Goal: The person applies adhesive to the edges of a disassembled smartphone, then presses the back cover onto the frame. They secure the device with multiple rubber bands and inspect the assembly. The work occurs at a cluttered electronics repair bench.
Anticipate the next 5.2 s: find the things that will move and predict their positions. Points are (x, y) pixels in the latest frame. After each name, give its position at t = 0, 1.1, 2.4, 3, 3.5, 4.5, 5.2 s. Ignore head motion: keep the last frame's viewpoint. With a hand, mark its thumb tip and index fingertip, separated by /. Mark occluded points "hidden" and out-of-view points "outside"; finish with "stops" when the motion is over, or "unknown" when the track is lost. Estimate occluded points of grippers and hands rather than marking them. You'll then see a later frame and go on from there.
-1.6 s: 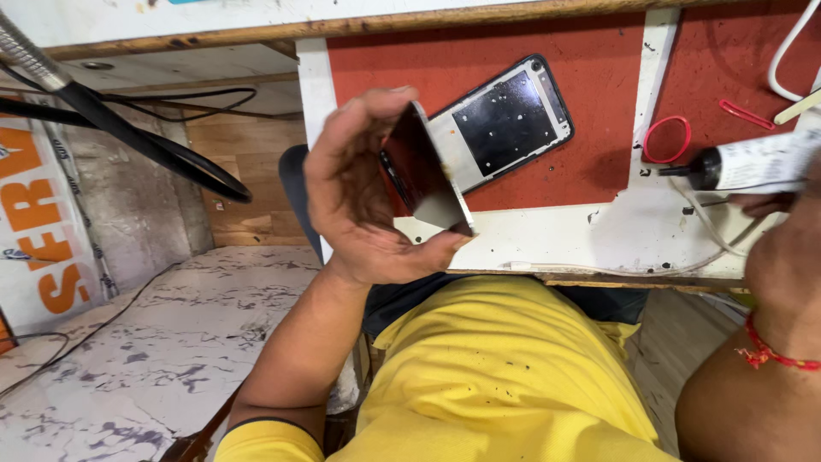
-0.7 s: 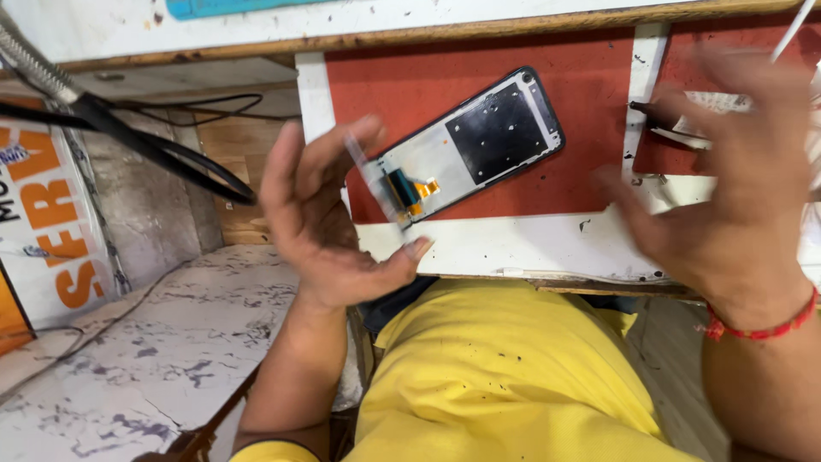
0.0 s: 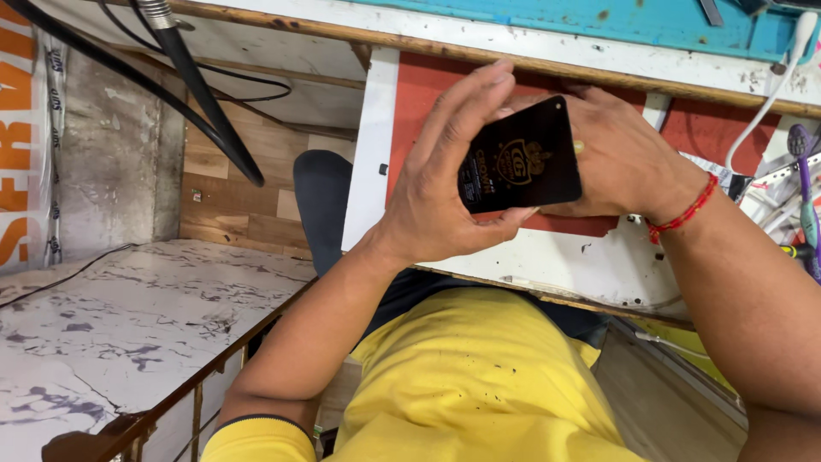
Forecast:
smartphone display panel: (517, 157) (519, 165) (530, 161) (515, 159) (520, 157) (459, 185) (429, 217)
white adhesive tube with black nozzle: (708, 177) (708, 177) (708, 177) (708, 177) (699, 180) (682, 184) (519, 149)
left hand: (533, 207)/(500, 94) (528, 208)/(502, 97) (511, 199)/(523, 108) (403, 150)/(386, 123) (511, 210)/(510, 118) (482, 216)/(447, 111) (473, 238)/(394, 138)
right hand: (526, 204)/(507, 134) (517, 207)/(499, 124) (572, 218)/(593, 178) (545, 214)/(608, 152) (598, 147)/(606, 134) (678, 204)/(723, 199) (511, 158)/(528, 132)

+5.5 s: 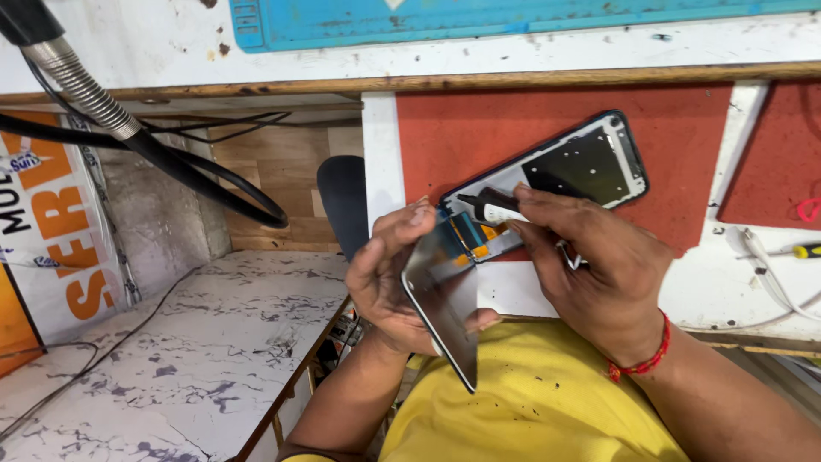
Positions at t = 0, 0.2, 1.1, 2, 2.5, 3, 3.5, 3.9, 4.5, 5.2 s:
smartphone display panel: (443, 302) (454, 306) (460, 310) (474, 301) (476, 292) (446, 278) (458, 277) (464, 270) (450, 287) (449, 322)
white adhesive tube with black nozzle: (513, 216) (502, 219) (489, 220) (601, 219) outside (725, 215) (730, 168) (744, 157) (757, 129) (498, 235)
left hand: (498, 323)/(378, 248) (501, 326)/(384, 248) (502, 330)/(387, 250) (503, 325)/(395, 247) (482, 349)/(375, 273) (473, 321)/(367, 245) (488, 322)/(380, 251) (488, 320)/(369, 256) (479, 330)/(354, 260) (488, 339)/(342, 271)
right hand: (522, 222)/(529, 206) (518, 224)/(518, 210) (520, 234)/(508, 223) (611, 226)/(642, 209) (753, 196)/(774, 157) (777, 206)/(786, 158) (797, 154)/(782, 106) (784, 94)/(815, 58) (814, 146)/(809, 62) (505, 251)/(512, 212)

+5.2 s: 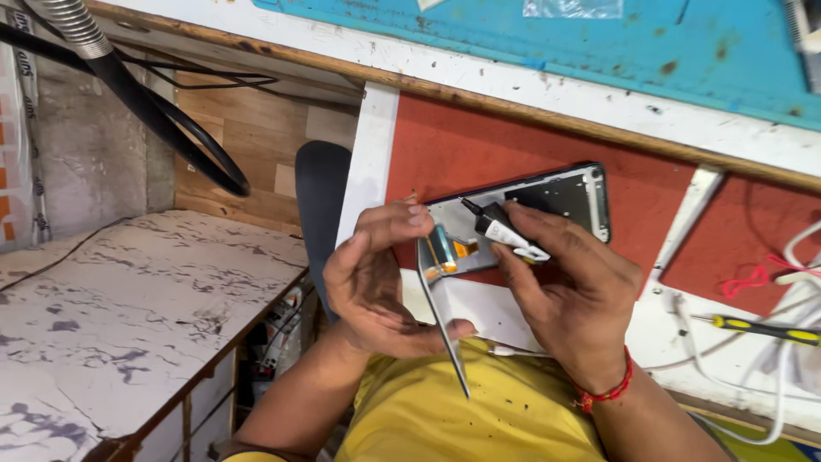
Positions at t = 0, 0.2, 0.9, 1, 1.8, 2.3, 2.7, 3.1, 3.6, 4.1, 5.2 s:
white adhesive tube with black nozzle: (505, 235) (486, 241) (471, 242) (470, 244) (486, 241) (497, 238) (513, 234) (524, 233) (540, 230) (565, 227) (587, 222)
right hand: (504, 252)/(522, 216) (480, 251)/(497, 219) (470, 257)/(477, 227) (471, 257)/(477, 227) (480, 250)/(492, 225) (489, 242)/(505, 222) (506, 237)/(524, 218) (516, 234)/(535, 214) (531, 229)/(554, 215) (555, 226)/(583, 214) (578, 223)/(606, 209)

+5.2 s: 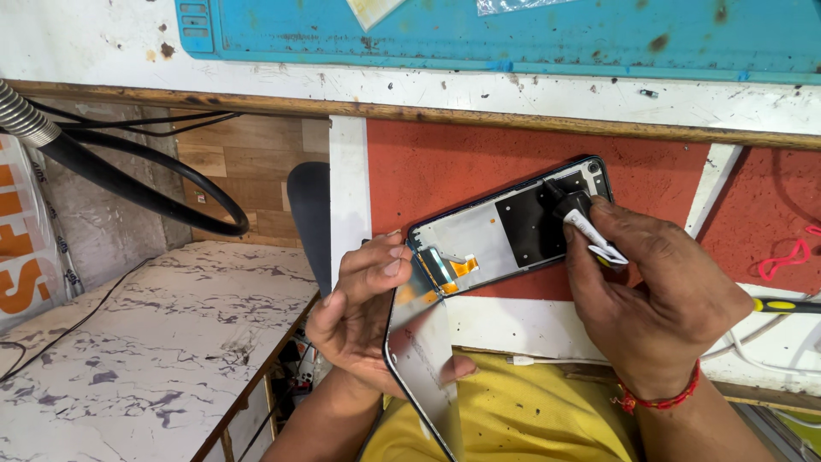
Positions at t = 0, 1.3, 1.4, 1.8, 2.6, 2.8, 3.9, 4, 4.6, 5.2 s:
white adhesive tube with black nozzle: (586, 227) (645, 215) (649, 214) (656, 221) (651, 231) (662, 231) (666, 281) (657, 268) (651, 246) (706, 328)
right hand: (577, 227)/(604, 211) (626, 212)/(659, 203) (629, 211)/(661, 204) (637, 220)/(667, 209) (636, 224)/(666, 221) (656, 223)/(688, 214) (677, 299)/(630, 206) (675, 288)/(627, 191) (671, 267)/(628, 170) (710, 342)/(679, 230)

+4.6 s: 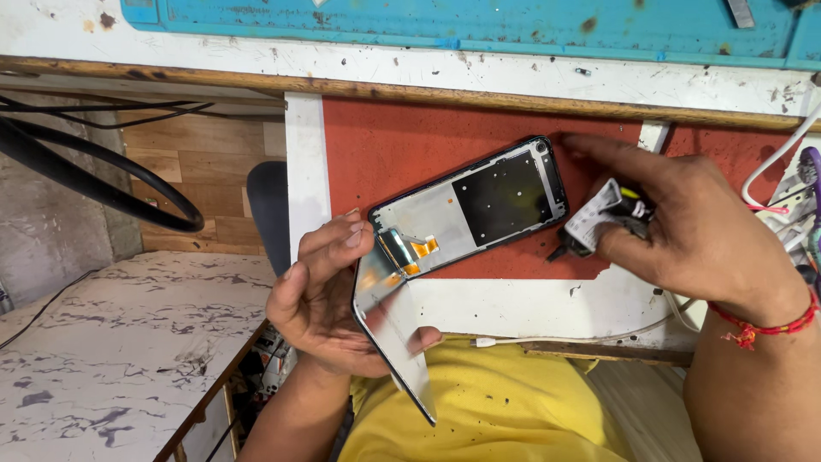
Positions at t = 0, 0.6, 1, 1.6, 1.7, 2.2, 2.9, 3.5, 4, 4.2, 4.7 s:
smartphone display panel: (391, 327) (391, 313) (399, 324) (404, 335) (405, 337) (403, 337) (405, 344) (390, 356) (364, 359) stops
white adhesive tube with black nozzle: (600, 218) (652, 291) (674, 258) (639, 257) (637, 257) (634, 262) (638, 269) (503, 281) (467, 275) (464, 276) (474, 274)
left hand: (438, 338)/(300, 274) (440, 330)/(297, 263) (445, 339)/(303, 274) (448, 344)/(305, 277) (448, 345)/(303, 279) (448, 345)/(302, 282) (449, 349)/(302, 290) (443, 356)/(284, 301) (431, 358)/(264, 304) stops
right hand: (619, 236)/(576, 150) (657, 303)/(623, 203) (653, 249)/(680, 232) (618, 243)/(644, 227) (615, 240)/(643, 229) (616, 253)/(641, 238) (623, 264)/(645, 246) (500, 292)/(490, 257) (472, 293)/(452, 266) (473, 293)/(451, 266) (483, 298)/(460, 266)

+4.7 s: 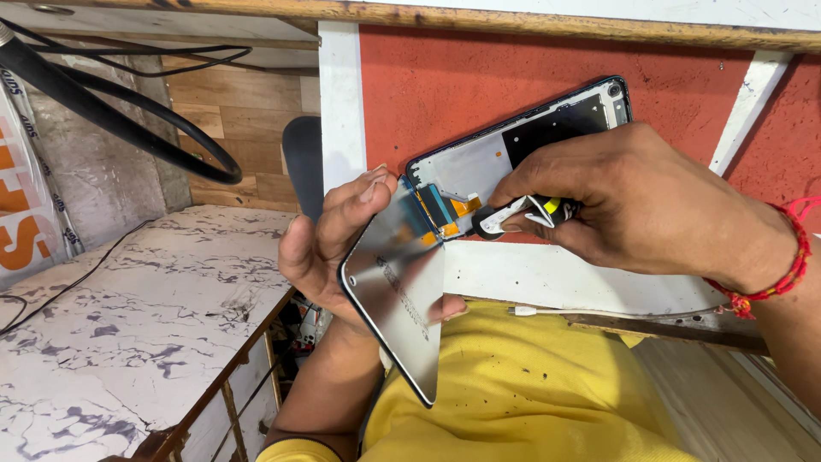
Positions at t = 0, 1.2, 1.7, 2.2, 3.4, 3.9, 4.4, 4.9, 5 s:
white adhesive tube with black nozzle: (516, 214) (546, 207) (565, 203) (586, 199) (635, 187) (653, 182) (674, 176) (690, 169) (694, 168)
right hand: (525, 241)/(501, 205) (582, 229)/(536, 189) (589, 220)/(553, 183) (593, 211)/(571, 177) (617, 197)/(609, 163) (633, 187)/(620, 161) (655, 191)/(645, 162) (674, 183)/(663, 160) (675, 180)/(667, 157)

